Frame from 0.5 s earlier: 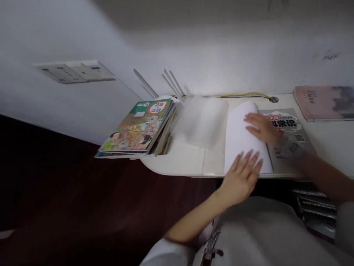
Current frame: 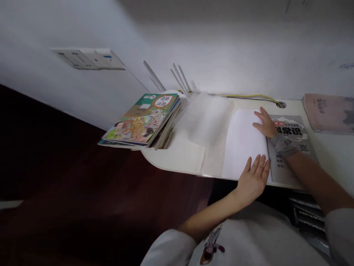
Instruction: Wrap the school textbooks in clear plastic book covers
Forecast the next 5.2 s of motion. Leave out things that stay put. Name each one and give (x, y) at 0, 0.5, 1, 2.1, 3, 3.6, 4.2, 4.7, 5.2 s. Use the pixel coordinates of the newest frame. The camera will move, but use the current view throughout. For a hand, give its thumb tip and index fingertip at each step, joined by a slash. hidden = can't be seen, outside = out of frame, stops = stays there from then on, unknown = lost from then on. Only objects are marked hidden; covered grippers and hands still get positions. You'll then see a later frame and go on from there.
white illustrated encyclopedia book: (267, 146) (267, 148) (264, 147) (262, 148) (259, 148) (261, 150) (264, 148) (276, 140) (272, 144)
clear plastic book cover: (259, 146) (259, 146) (259, 146) (257, 147) (255, 148) (258, 151) (263, 150) (283, 134) (279, 143)
left hand: (263, 175)/(268, 162) (264, 178)/(269, 165) (256, 177)/(261, 164) (254, 178)/(262, 166) (248, 178)/(253, 166) (235, 174)/(231, 156) (214, 147)/(217, 150) (268, 144)/(265, 121) (254, 128)/(248, 117)
right hand: (253, 124)/(253, 113) (254, 125)/(251, 115) (251, 129)/(248, 113) (249, 127)/(249, 113) (245, 131)/(246, 117) (243, 135)/(247, 124) (257, 183)/(254, 158) (301, 170)/(311, 154) (292, 166)/(292, 153)

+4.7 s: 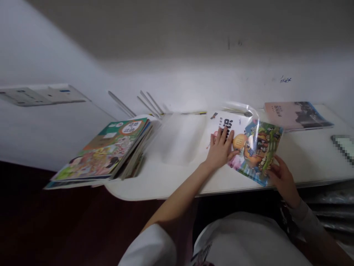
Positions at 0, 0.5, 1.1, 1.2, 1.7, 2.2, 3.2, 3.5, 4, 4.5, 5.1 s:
white illustrated encyclopedia book: (244, 146) (246, 151) (248, 157) (247, 157) (244, 161) (246, 159) (246, 157) (241, 159) stops
clear plastic book cover: (244, 140) (247, 149) (249, 156) (249, 156) (245, 159) (246, 158) (246, 158) (241, 160) (242, 157) stops
left hand: (239, 151)/(233, 131) (227, 139)/(221, 129) (217, 134)/(215, 139) (217, 134)/(216, 136) (210, 136)/(210, 136) (236, 147)/(228, 139) (228, 146)/(221, 138) (257, 163)/(249, 152) (221, 161)/(214, 149) (218, 145)/(215, 138) (209, 136)/(203, 129)
right hand: (270, 169)/(274, 153) (265, 167)/(263, 155) (271, 131)/(274, 137) (269, 131)/(272, 135) (265, 131)/(263, 132) (265, 130)/(263, 130) (258, 143)/(259, 136) (237, 143)/(235, 138) (246, 141)/(247, 132) (254, 145)/(253, 135) (257, 142)/(256, 133)

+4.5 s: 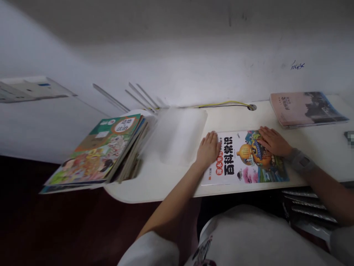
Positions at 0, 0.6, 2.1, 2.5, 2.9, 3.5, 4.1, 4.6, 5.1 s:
white illustrated encyclopedia book: (243, 157) (245, 153) (247, 154) (248, 155) (251, 155) (279, 142) (335, 96) hidden hidden
clear plastic book cover: (243, 155) (245, 151) (247, 153) (248, 154) (251, 154) (279, 141) (335, 96) hidden hidden
left hand: (220, 143)/(217, 135) (209, 134)/(203, 125) (212, 133)/(213, 133) (219, 131)/(213, 135) (210, 151)/(209, 155) (217, 158)/(211, 149) (284, 114)/(279, 106) unknown
right hand: (258, 142)/(257, 131) (262, 139)/(260, 129) (267, 130)/(267, 126) (258, 143)/(257, 132) (257, 143)/(257, 132) (283, 138)/(280, 128) (312, 154)/(308, 151) (306, 154)/(301, 153) (307, 154)/(301, 153)

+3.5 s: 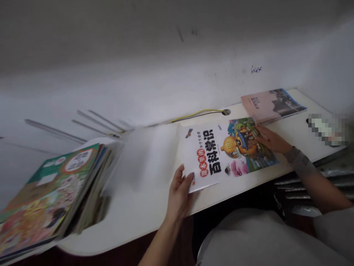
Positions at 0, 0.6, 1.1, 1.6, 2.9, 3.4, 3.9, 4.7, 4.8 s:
white illustrated encyclopedia book: (228, 150) (267, 102) hidden hidden (272, 104) stops
clear plastic book cover: (228, 149) (267, 102) hidden hidden (272, 104) stops
clear plastic book cover: hidden hidden hidden hidden (152, 153) (160, 153) (202, 158) (217, 159) (216, 159)
left hand: (195, 172)/(189, 164) (255, 113)/(250, 106) unknown
right hand: (258, 136)/(254, 126) (285, 145)/(282, 142) (280, 146)/(276, 146) (281, 146)/(277, 146) (235, 155)/(230, 147) (215, 169)/(215, 145) (261, 159)/(250, 151) (254, 174)/(249, 160) (253, 172)/(248, 160)

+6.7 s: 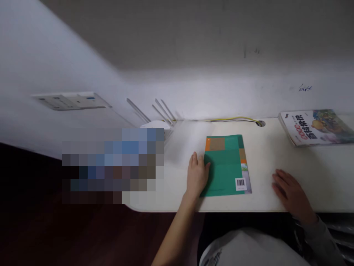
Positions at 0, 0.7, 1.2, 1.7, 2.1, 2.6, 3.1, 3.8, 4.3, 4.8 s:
green illustrated textbook: (226, 166) (228, 162) (237, 162) (240, 163) (241, 163) (242, 164) (243, 166) (245, 166) stops
left hand: (207, 163)/(204, 156) (224, 183)/(218, 158) (266, 186)/(273, 176) (273, 185)/(278, 177) (276, 185)/(280, 176) (277, 183)/(279, 174) (280, 188)/(283, 180) (268, 190)/(277, 181) (272, 189)/(281, 181) (271, 188)/(282, 179)
right hand: (274, 187)/(272, 177) (274, 187)/(271, 177) (279, 181)/(277, 168) (288, 179)/(283, 164) (292, 178)/(289, 162) (295, 179)/(293, 164) (292, 178)/(292, 163) (287, 181)/(290, 167) stops

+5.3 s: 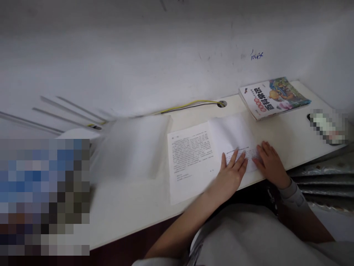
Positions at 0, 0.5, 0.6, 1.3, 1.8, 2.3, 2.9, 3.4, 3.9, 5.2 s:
left hand: (239, 170)/(247, 160) (212, 163)/(207, 146) (192, 163)/(181, 149) (168, 182)/(154, 166) (164, 181)/(167, 168) (161, 185)/(168, 169) (161, 184)/(166, 169) (168, 185)/(171, 173) (169, 185)/(172, 172) (174, 171)/(178, 170)
right hand: (253, 159)/(256, 146) (255, 159)/(255, 147) (253, 160)/(251, 147) (238, 174)/(233, 160) (232, 155)/(227, 143) (231, 159)/(229, 141) (235, 152)/(231, 139) (241, 181)/(237, 166) (247, 178)/(243, 161) (219, 180)/(216, 167)

